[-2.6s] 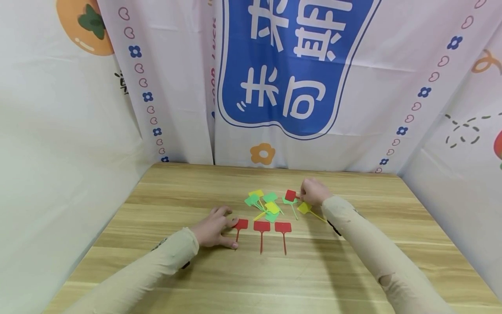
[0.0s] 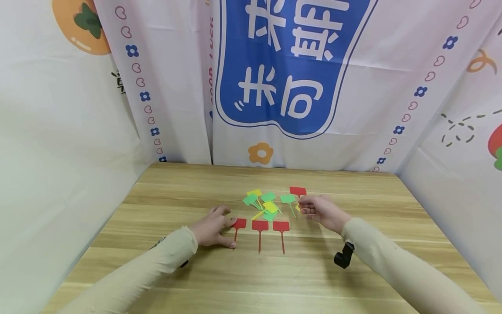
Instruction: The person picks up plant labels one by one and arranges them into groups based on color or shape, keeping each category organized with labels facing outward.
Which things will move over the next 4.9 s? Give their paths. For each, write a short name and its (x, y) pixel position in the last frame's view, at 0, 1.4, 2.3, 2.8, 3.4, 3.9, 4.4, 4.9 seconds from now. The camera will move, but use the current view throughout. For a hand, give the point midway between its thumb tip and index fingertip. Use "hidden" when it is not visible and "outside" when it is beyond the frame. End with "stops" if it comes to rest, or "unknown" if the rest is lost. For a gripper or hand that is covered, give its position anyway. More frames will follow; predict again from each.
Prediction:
red plant label: (298, 192) (299, 223) (300, 228) stops
right hand: (291, 201) (293, 234) (295, 239) stops

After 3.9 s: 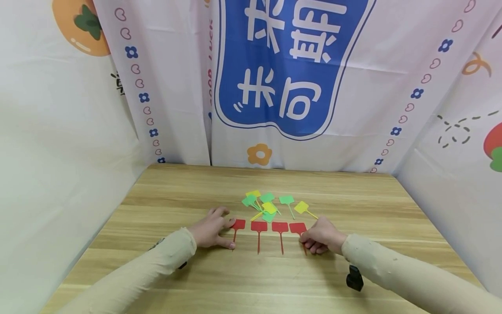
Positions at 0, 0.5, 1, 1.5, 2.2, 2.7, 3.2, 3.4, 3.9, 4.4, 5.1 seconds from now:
right hand: (294, 241) (294, 241) (294, 239) (298, 235) (305, 231) (299, 221) (291, 213) (292, 213) (291, 215) stops

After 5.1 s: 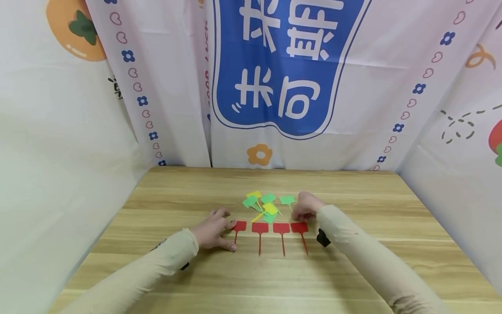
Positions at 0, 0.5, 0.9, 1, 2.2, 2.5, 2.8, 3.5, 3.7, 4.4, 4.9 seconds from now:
green plant label: (288, 201) (284, 198) (278, 193) (278, 192) (281, 189) (284, 188) (286, 189) (285, 196) (280, 201) (275, 217) (268, 225)
right hand: (290, 217) (287, 214) (284, 203) (285, 201) (282, 204) (281, 206) (279, 210) (277, 218) (273, 224) (270, 238) (259, 250)

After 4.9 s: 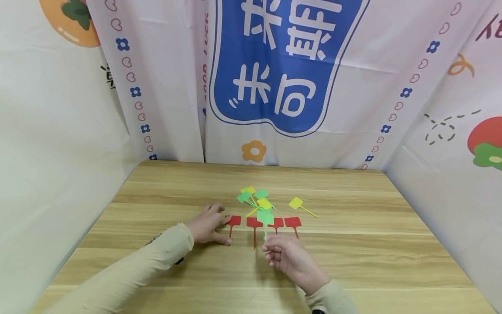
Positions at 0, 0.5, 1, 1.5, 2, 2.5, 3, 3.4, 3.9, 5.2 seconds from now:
green plant label: (266, 219) (256, 230) (244, 237) (237, 251) (226, 257) stops
right hand: (257, 243) (245, 257) (237, 265) (229, 274) (221, 281) (220, 279) (219, 278) (220, 276) (226, 263) (257, 221)

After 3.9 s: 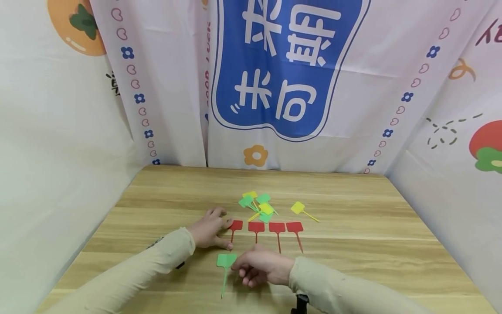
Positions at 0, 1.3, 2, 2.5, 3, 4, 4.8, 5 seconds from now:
right hand: (227, 268) (259, 225) (274, 206) (275, 206) (271, 207) stops

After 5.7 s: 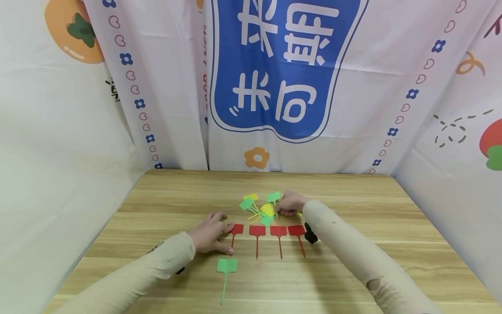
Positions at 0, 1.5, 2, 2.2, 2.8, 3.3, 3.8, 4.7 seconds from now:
green plant label: (275, 197) (278, 187) (275, 187) (276, 188) (264, 205) (266, 213) (268, 229) (262, 262)
right hand: (271, 211) (272, 202) (268, 204) (267, 204) (262, 221) (262, 232) (262, 251) (256, 284)

